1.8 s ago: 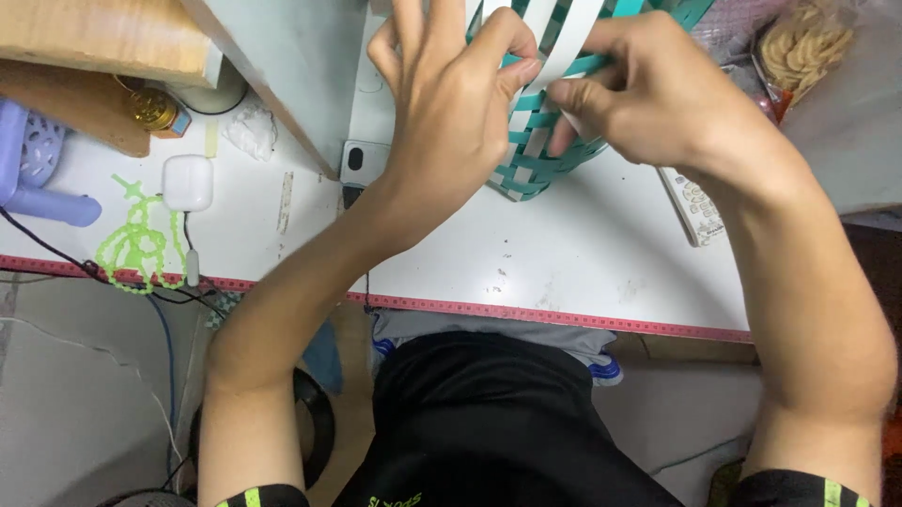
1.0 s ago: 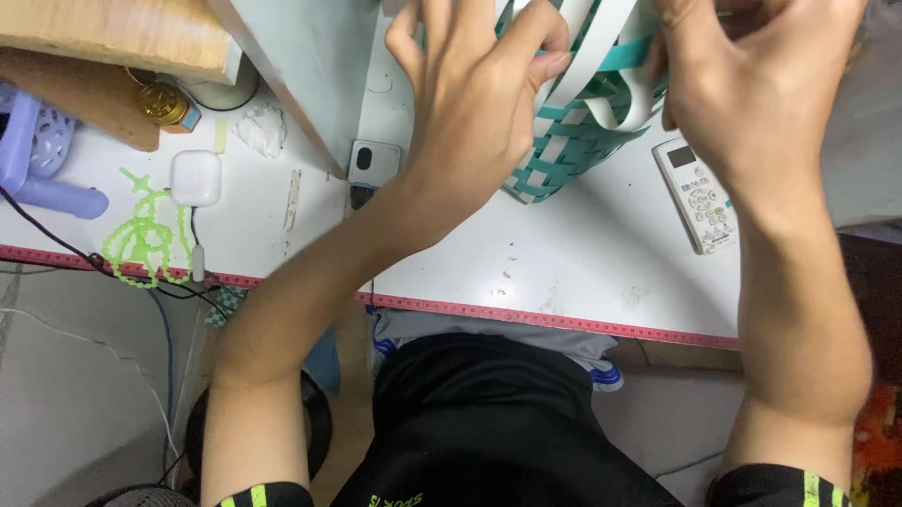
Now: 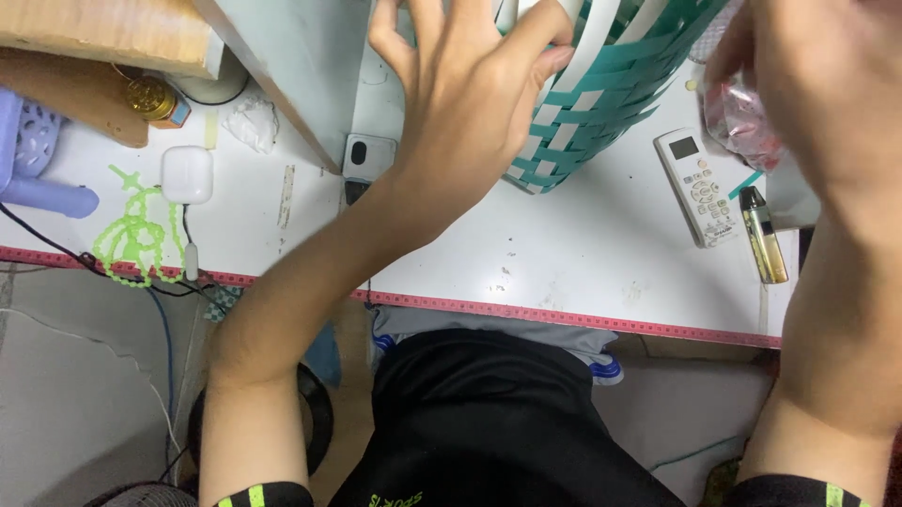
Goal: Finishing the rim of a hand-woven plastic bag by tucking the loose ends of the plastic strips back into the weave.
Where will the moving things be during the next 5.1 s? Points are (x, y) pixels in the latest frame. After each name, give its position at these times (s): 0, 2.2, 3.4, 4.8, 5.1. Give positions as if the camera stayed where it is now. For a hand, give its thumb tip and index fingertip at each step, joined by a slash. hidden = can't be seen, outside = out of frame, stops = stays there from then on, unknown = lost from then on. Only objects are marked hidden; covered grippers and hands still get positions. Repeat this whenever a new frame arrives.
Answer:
teal and white woven plastic bag: (575, 82) (559, 90) stops
left hand: (523, 42)/(540, 59) (506, 46)/(481, 53) (612, 84)/(559, 71) (521, 54)/(543, 60) (536, 67)/(531, 62)
right hand: outside/(713, 24) outside/(639, 97) (662, 33)/(650, 88) (627, 22)/(641, 102) (637, 31)/(647, 56)

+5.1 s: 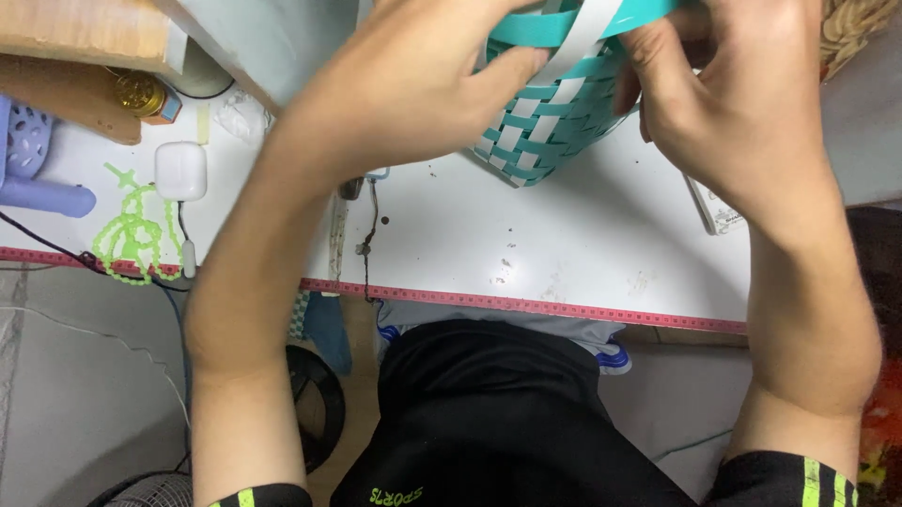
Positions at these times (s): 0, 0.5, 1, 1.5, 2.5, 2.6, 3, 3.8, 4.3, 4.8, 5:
teal and white woven plastic bag: (552, 79) (544, 77) (556, 75) (568, 75) (572, 64) (578, 63) (591, 63) (562, 65) stops
right hand: (634, 7)/(646, 35) (645, 12)/(691, 22) (654, 20)/(645, 19) (667, 44)/(639, 19) outside/(695, 2) outside/(711, 27) outside/(702, 29) (634, 20)/outside (629, 18)/(639, 8) (625, 37)/(618, 42) (606, 42)/(621, 60)

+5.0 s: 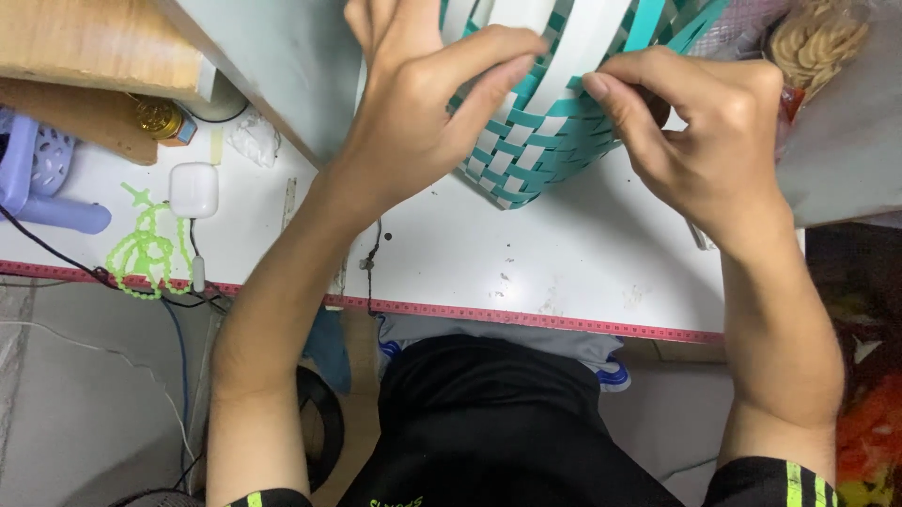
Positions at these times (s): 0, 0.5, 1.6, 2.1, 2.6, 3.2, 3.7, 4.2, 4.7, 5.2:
teal and white woven plastic bag: (550, 93) (537, 90) (533, 90) (532, 87) (522, 85) (524, 87) (534, 88) stops
left hand: (520, 48)/(541, 49) (501, 52)/(515, 38) (507, 30)/(499, 23) unknown
right hand: (590, 70)/(604, 87) (595, 55)/(602, 87) (609, 28)/(613, 64) (613, 26)/(624, 62) (617, 27)/(629, 63) (608, 42)/(628, 61) (604, 34)/(619, 14) (602, 8)/(616, 17) (610, 2)/(601, 27) (631, 43)/(630, 59)

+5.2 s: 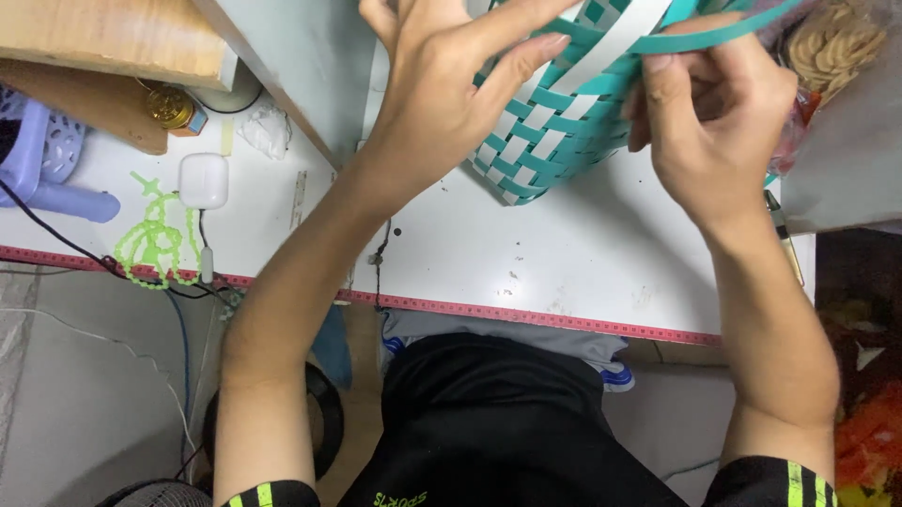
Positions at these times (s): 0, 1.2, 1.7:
left hand: (549, 28)/outside (543, 33)/(543, 63) (538, 34)/(528, 35)
right hand: (658, 44)/(654, 60) outside/(730, 24) outside/(753, 20)

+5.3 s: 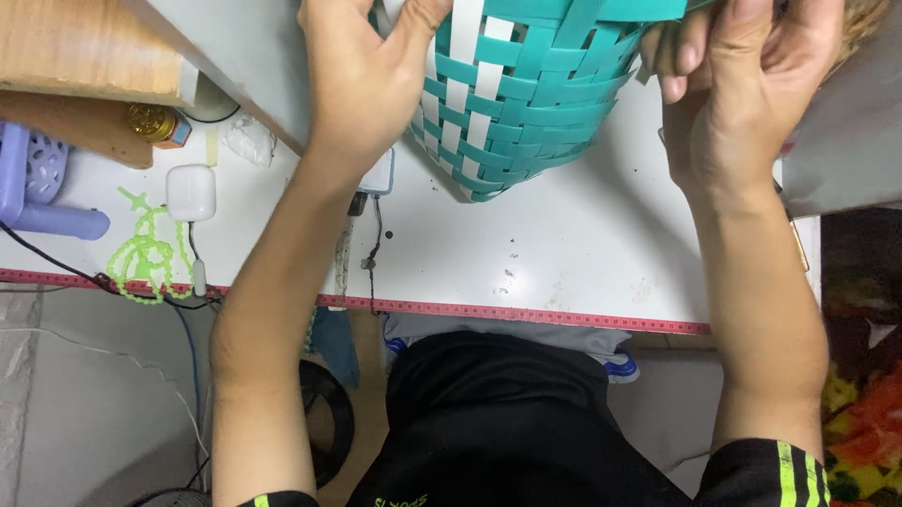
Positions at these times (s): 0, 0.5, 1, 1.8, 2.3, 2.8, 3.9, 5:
teal and white woven plastic bag: (514, 85) (514, 84) (512, 91) (503, 93) (500, 90) (498, 89) (481, 95) (471, 92)
right hand: outside outside/(689, 32) (653, 46)/(644, 24) (619, 58)/(614, 32) (588, 76)/(592, 58) (597, 56)/(602, 32) (553, 115)/(559, 103) (583, 27)/(582, 34)

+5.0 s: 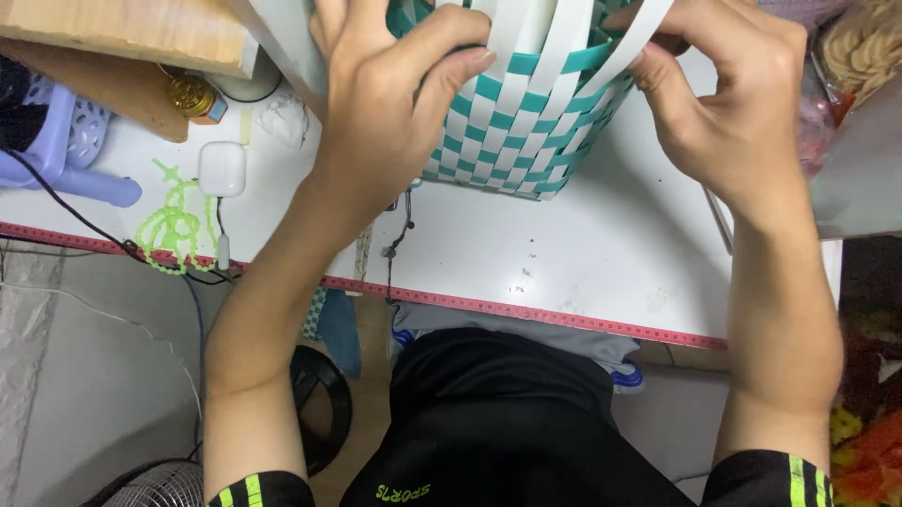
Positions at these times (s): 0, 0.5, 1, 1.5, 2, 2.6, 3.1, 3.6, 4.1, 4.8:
teal and white woven plastic bag: (514, 87) (514, 81) (527, 88) (545, 96) (539, 98) (538, 98) (542, 92) (543, 83) (549, 83) (542, 80)
left hand: (476, 32)/(475, 39) (453, 24)/(447, 47) (453, 28)/(435, 67) (443, 29)/(434, 50) (449, 41)/(436, 62) (454, 42)/(437, 65) (445, 29)/(432, 54) (455, 29)/(440, 52) (459, 28)/(449, 40) (477, 38)/(486, 52)
right hand: (631, 30)/(629, 38) (597, 60)/(601, 42) (628, 47)/(640, 69) (647, 99)/(672, 96) (593, 117)/(625, 107) (653, 123)/(658, 128) (624, 231)/(655, 197) (574, 148)/(589, 96) (540, 137)/(562, 89) (624, 131)/(630, 138)

